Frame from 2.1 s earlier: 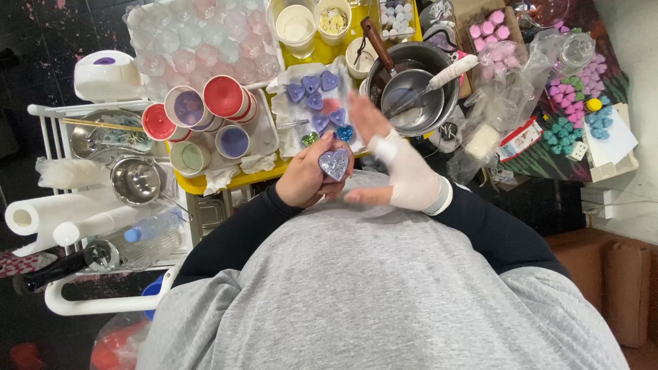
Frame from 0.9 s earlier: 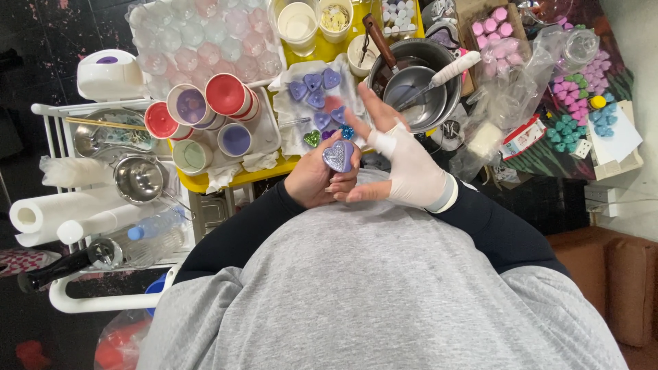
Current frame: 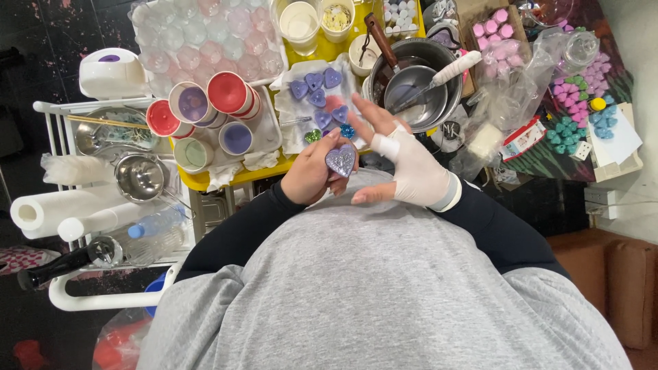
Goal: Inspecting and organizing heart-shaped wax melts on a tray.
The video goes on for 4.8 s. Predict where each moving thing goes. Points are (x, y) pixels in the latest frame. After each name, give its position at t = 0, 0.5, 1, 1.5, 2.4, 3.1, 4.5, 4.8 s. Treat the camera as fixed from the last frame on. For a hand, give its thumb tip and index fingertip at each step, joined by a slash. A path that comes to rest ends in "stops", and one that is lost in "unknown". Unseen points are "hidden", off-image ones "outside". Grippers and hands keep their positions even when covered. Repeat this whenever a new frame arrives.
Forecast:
left hand: (333, 128)/(352, 165) (324, 127)/(352, 158) (322, 127)/(349, 158) (322, 125)/(347, 159) (323, 129)/(367, 142) (346, 177)/(364, 139) (307, 128)/(348, 136) (307, 129)/(349, 139)
right hand: (355, 205)/(346, 116) (350, 205)/(345, 118) (349, 201)/(346, 115) (349, 209)/(334, 128) (351, 174)/(356, 138) (360, 179)/(362, 115) (343, 208)/(328, 128) (343, 196)/(346, 115)

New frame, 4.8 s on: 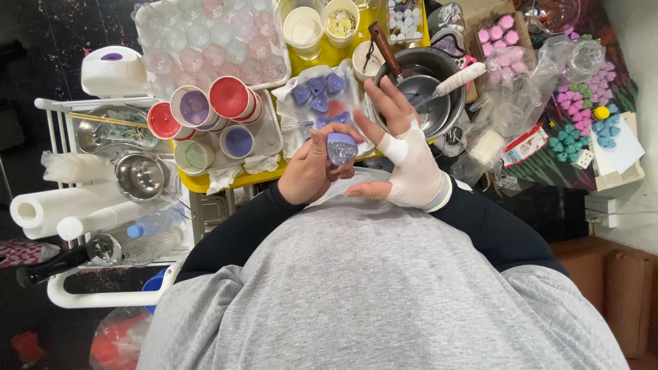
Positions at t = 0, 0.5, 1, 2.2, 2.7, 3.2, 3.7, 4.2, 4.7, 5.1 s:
glitter-covered purple heart wax melt: (341, 149) (343, 148) (343, 147) (342, 151) (332, 154) (330, 154) (331, 155) (331, 158) (356, 147) (347, 149)
left hand: (311, 128)/(353, 139) (313, 127)/(356, 138) (317, 130)/(352, 134) (324, 125)/(352, 137) (316, 116)/(344, 141) (316, 115)/(344, 135) (318, 114)/(346, 138) (322, 116)/(337, 141) (331, 121)/(370, 130) (319, 126)/(364, 146)
right hand: (347, 195)/(351, 114) (351, 194)/(352, 116) (353, 195)/(345, 126) (351, 195)/(339, 126) (347, 202)/(343, 111) (346, 207)/(334, 125) (346, 208)/(333, 129) (347, 189)/(333, 140) (346, 170)/(364, 137) (348, 190)/(345, 125)

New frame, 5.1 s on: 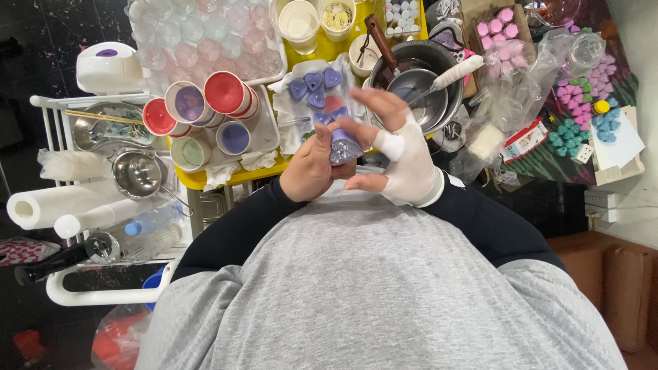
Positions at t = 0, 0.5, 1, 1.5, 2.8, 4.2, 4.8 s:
glitter-covered purple heart wax melt: (343, 147) (343, 148) (346, 146) (355, 136) (339, 136) (357, 149) (350, 160)
left hand: (315, 124)/(361, 144) (318, 118)/(358, 148) (318, 119)/(362, 132) (328, 131)/(362, 113) (315, 132)/(346, 119) (360, 176)/(361, 121) (352, 194)/(358, 128)
right hand: (345, 189)/(341, 123) (343, 188)/(342, 114) (344, 187)/(337, 125) (376, 165)/(401, 106) (377, 164)/(386, 97) (355, 165)/(364, 133) (382, 185)/(405, 132)

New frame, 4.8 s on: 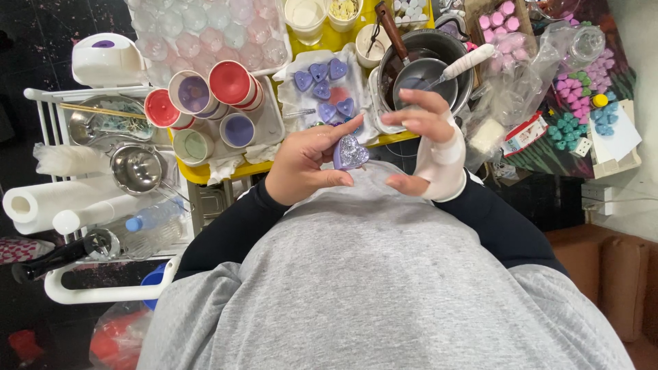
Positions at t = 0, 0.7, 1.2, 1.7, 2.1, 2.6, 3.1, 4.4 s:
glitter-covered purple heart wax melt: (351, 152) (350, 148) (344, 144) (343, 144) (339, 146) (336, 144) (336, 143) (349, 144)
left hand: (353, 187)/(359, 119) (357, 167)/(357, 122) (354, 163)/(339, 129) (353, 160)/(336, 131) (351, 159)/(329, 135) (347, 158)/(329, 133) (351, 157)/(330, 132) (356, 158)/(348, 123)
right hand: (383, 178)/(408, 123) (389, 167)/(399, 99) (367, 178)/(367, 100) (358, 188)/(354, 115) (357, 181)/(364, 105) (345, 191)/(338, 117) (347, 193)/(337, 119) (356, 172)/(351, 102)

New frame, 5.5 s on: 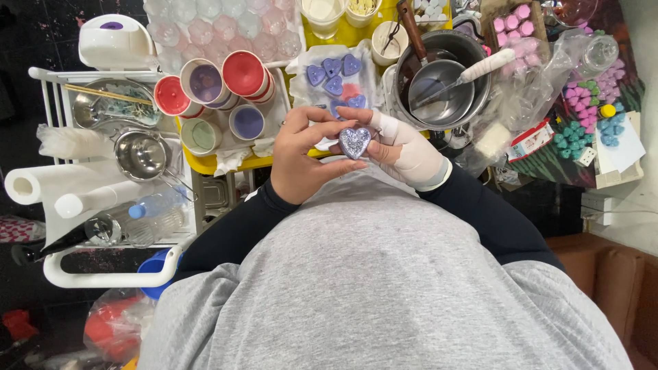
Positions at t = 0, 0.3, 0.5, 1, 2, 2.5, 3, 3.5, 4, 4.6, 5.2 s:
glitter-covered purple heart wax melt: (354, 142) (382, 128) (412, 117) (416, 125) (412, 119) (385, 120) (384, 125) stops
purple heart wax melt: (338, 107) (338, 107) (338, 107) (372, 79) (397, 71) (414, 30) (411, 25) (407, 22) (404, 20) (408, 11) (415, 15)
left hand: (361, 167)/(350, 123) (341, 131)/(333, 93) (336, 112)/(338, 92) (354, 108)/(348, 87) (355, 126)/(354, 98) (364, 150)/(364, 103) (364, 155)/(361, 97) (363, 155)/(363, 95) stops
right hand: (372, 144)/(341, 112) (397, 134)/(374, 95) (429, 125)/(409, 89) (433, 137)/(417, 99) (422, 131)/(412, 101) (387, 141)/(380, 106) (382, 146)/(376, 112) (383, 141)/(371, 121) stops

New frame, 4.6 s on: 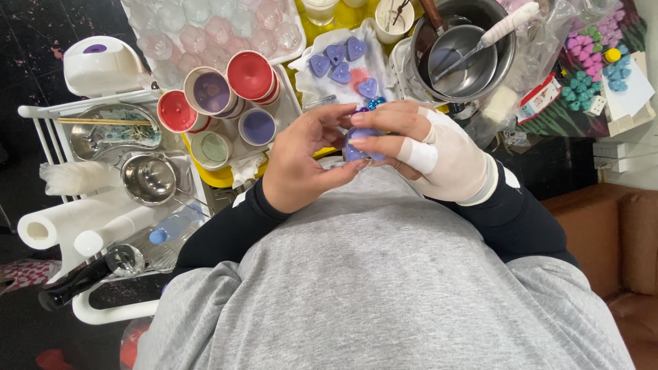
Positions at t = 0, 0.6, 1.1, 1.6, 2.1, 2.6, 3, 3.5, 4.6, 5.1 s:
glitter-covered purple heart wax melt: (371, 143) (373, 143) (372, 142) (368, 142) (380, 119) (361, 124) (362, 116) (345, 137) stops
purple heart wax melt: (354, 149) (356, 149) (354, 149) (353, 150) (350, 146) (332, 145) (329, 148) (311, 144) (328, 142) (321, 131)
left hand: (362, 163)/(351, 105) (363, 164)/(354, 105) (363, 165)/(354, 105) (361, 166)/(350, 107) (356, 167)/(338, 102) (341, 167)/(332, 124) (337, 169)/(326, 127) (326, 167)/(307, 110) (337, 163)/(345, 131) (329, 160)/(311, 98)
right hand: (378, 155)/(358, 142) (382, 155)/(360, 140) (380, 156)/(364, 139) (376, 157)/(357, 145) (379, 149)/(374, 93) (364, 150)/(354, 103) (367, 140)/(356, 86) (353, 157)/(336, 96) (351, 157)/(336, 103) (354, 160)/(336, 95)

